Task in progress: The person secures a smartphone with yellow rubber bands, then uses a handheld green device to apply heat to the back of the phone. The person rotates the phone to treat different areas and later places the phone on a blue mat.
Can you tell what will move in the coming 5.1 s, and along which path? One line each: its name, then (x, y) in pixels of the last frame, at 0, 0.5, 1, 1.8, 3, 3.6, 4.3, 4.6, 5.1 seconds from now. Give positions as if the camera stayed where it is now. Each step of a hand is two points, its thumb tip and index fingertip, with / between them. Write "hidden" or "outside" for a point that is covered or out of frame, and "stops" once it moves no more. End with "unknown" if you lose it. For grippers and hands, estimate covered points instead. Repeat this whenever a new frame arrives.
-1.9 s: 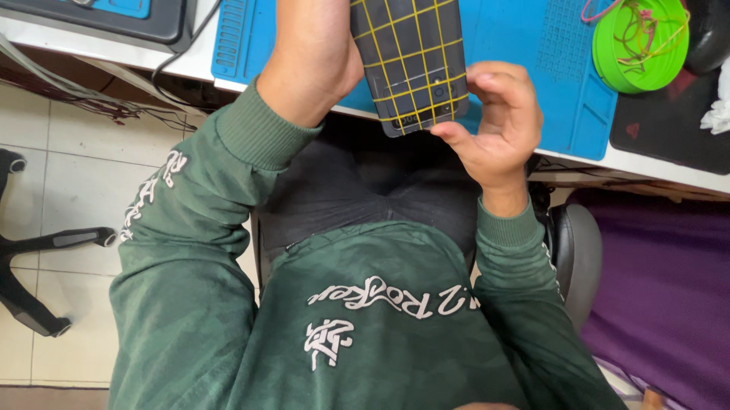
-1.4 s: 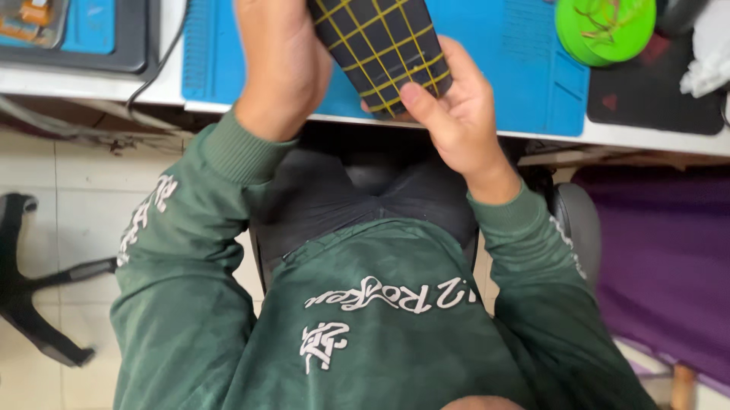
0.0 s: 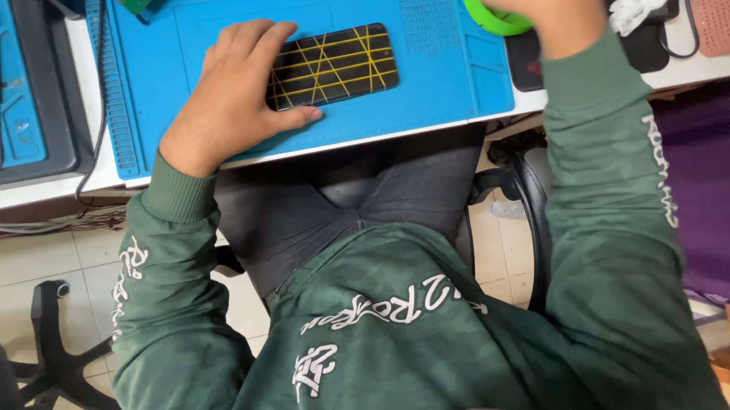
smartphone wrapped in yellow rubber bands: (319, 68) (318, 68) (329, 75) (313, 7) (184, 47) (282, 24) (309, 22) (327, 61) (365, 73)
green and black handheld device with fan: (139, 7) (139, 7) (163, 52) (194, 109) hidden outside (464, 15) (486, 48) (498, 75)
left hand: (312, 117)/(288, 23) (312, 116)/(288, 27) (325, 127)/(310, 29) (202, 57)/outside (124, 55)/outside (230, 26)/outside (237, 1)/outside (257, 23)/outside (297, 34)/(380, 12)

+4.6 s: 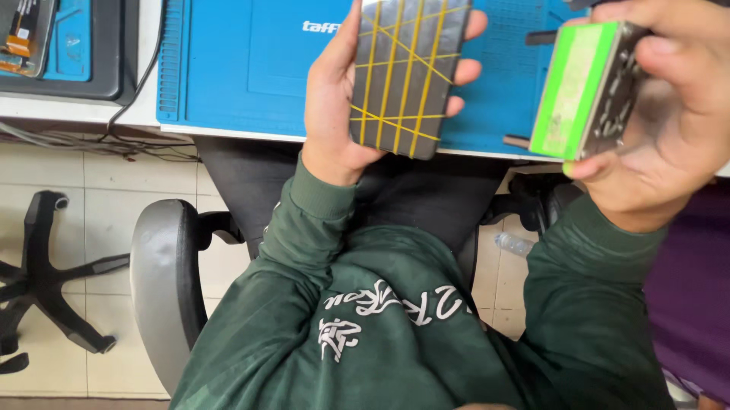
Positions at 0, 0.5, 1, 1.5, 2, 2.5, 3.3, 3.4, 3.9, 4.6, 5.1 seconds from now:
smartphone wrapped in yellow rubber bands: (408, 63) (440, 84) (446, 80) (428, 51) (433, 50) (451, 78) (439, 48) (437, 48) (451, 75) (420, 57) (467, 96)
green and black handheld device with fan: (587, 91) (592, 120) (587, 138) (546, 147) (502, 153) (534, 59) (589, 53) (552, 102) (540, 128) (503, 136) (515, 90)
left hand: (352, 7)/(447, 3) (385, 27)/(474, 28) (385, 23)/(481, 24) (367, 15)/(454, 5) (395, 34)/(452, 27) (424, 55)/(459, 17) (388, 27)/(450, 7) (387, 23)/outside (438, 62)/(455, 33) (371, 24)/(430, 3) (446, 61)/(470, 13)
right hand: (556, 174)/(648, 46) (559, 194)/(664, 77) (553, 201)/(654, 92) (512, 211)/(569, 107) (484, 210)/(516, 119) (496, 135)/(532, 32) (538, 127)/(560, 52) (523, 162)/(529, 108) (514, 192)/(517, 136) (489, 195)/(475, 156) (480, 157)/(485, 98)

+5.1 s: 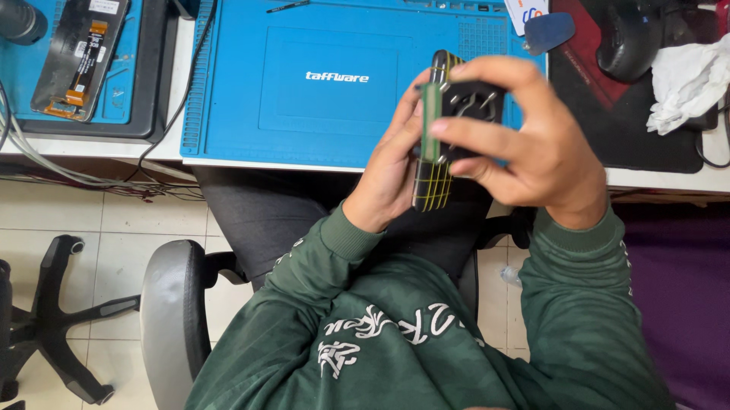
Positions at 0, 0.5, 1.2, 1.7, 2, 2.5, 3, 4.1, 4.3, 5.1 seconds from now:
smartphone wrapped in yellow rubber bands: (438, 131) (438, 136) (416, 109) (415, 113) (413, 113) (413, 112) (416, 110) (426, 118) (431, 121) (419, 113)
green and black handheld device with fan: (463, 121) (485, 119) (448, 108) (417, 114) (414, 108) (413, 107) (412, 104) (457, 65) (505, 25) (445, 171)
left hand: (417, 104)/(435, 68) (412, 100)/(449, 76) (388, 80)/(413, 49) (378, 78)/(429, 84) (375, 82)/(417, 78) (374, 77)/(426, 68) (378, 79)/(421, 75) (394, 86)/(438, 73) (398, 84)/(443, 70) (383, 84)/(424, 76)
right hand: (444, 174)/(439, 127) (461, 167)/(472, 103) (433, 156)/(440, 86) (412, 162)/(408, 98) (410, 155)/(403, 89) (530, 366)/(509, 367) (408, 159)/(395, 75) (437, 112)/(469, 36) (481, 69)/outside (439, 210)/(420, 161)

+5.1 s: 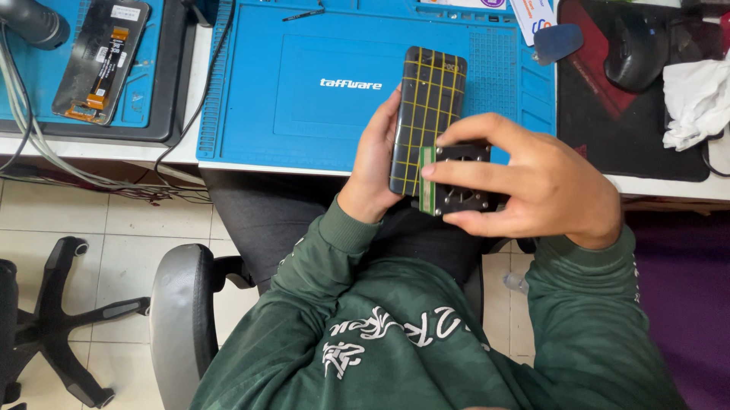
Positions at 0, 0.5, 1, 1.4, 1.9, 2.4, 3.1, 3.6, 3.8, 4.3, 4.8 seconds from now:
smartphone wrapped in yellow rubber bands: (428, 122) (442, 139) (430, 125) (453, 151) (414, 119) (451, 143) (431, 128) (416, 120) (440, 135) (449, 143) (421, 125)
green and black handheld device with fan: (455, 179) (528, 63) (444, 194) (517, 77) (499, 135) (475, 149) (546, 70) (456, 184) (463, 156) (551, 66) (494, 151)
left hand: (393, 93)/(433, 86) (407, 103)/(454, 92) (393, 101)/(431, 82) (425, 117)/(460, 96) (375, 96)/(431, 83) (426, 116)/(451, 96) (391, 99)/(455, 91) (377, 97)/(433, 87) (415, 112)/(449, 104) (415, 108)/(474, 114) (384, 95)/(447, 92)
right hand: (448, 217)/(431, 168) (506, 100)/(518, 43) (440, 232)/(421, 184) (504, 117)/(508, 61) (490, 165)/(471, 125) (466, 192)/(462, 148) (527, 109)/(537, 63) (455, 219)/(437, 179) (451, 193)/(442, 150) (528, 97)/(544, 43) (486, 182)/(472, 142)

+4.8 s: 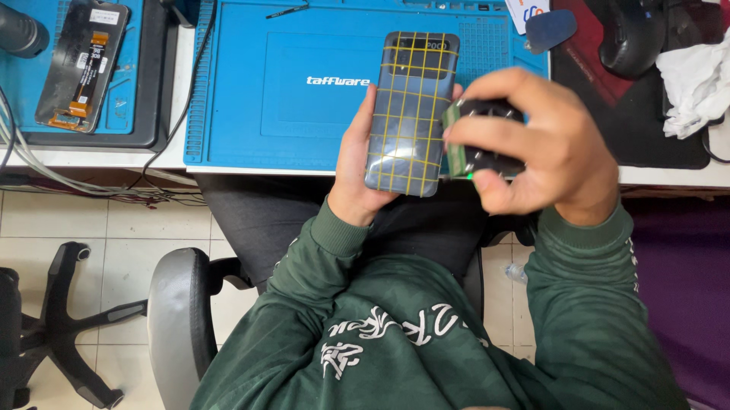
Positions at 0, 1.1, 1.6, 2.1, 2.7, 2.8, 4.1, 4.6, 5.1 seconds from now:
smartphone wrapped in yellow rubber bands: (412, 114) (445, 153) (406, 112) (430, 129) (432, 135) (426, 130) (442, 139) (448, 164) (428, 140)
green and black handheld device with fan: (485, 139) (575, 56) (492, 168) (442, 141) (517, 46) (524, 54) (472, 178) (527, 91) (533, 90)
left hand: (371, 85)/(437, 77) (410, 109)/(477, 123) (351, 89)/(425, 71) (390, 109)/(442, 104) (391, 101)/(460, 103) (383, 95)/(455, 96) (412, 112)/(461, 120) (422, 123)/(476, 132) (376, 105)/(451, 106)
right hand: (478, 171)/(461, 130) (561, 76)/(566, 28) (492, 197)/(460, 166) (428, 185)/(418, 132) (494, 99)/(488, 37) (500, 103)/(493, 53) (457, 237)/(436, 190) (491, 152)/(504, 85) (509, 145)/(536, 67)

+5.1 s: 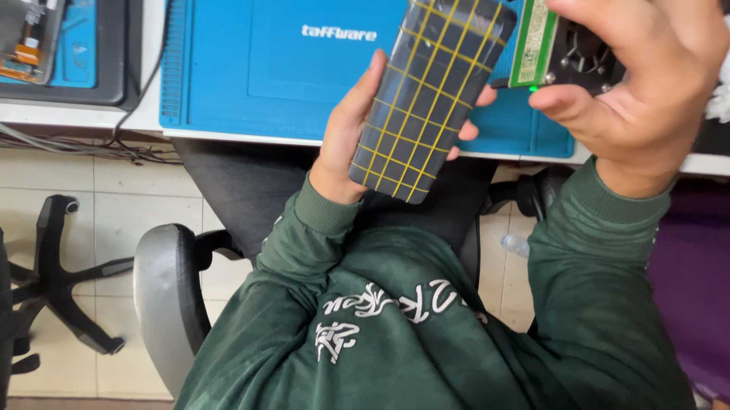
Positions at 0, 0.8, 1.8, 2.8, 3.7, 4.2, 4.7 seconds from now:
smartphone wrapped in yellow rubber bands: (431, 97) (436, 118) (460, 125) (441, 120) (408, 96) (409, 83) (413, 85)
green and black handheld device with fan: (565, 40) (596, 90) (574, 116) (545, 160) (571, 169) (558, 164) (559, 140)
left hand: (374, 50)/(461, 57) (378, 66)/(464, 79) (401, 113)/(450, 63) (410, 136)/(423, 55) (360, 109)/(390, 57) (337, 58)/(429, 34) (348, 49)/(443, 31)
right hand: (527, 108)/(571, 10) (591, 176)/(617, 60) (572, 218)/(584, 95) (549, 257)/(533, 147) (589, 260)/(575, 164) (570, 256)/(560, 155) (557, 241)/(562, 127)

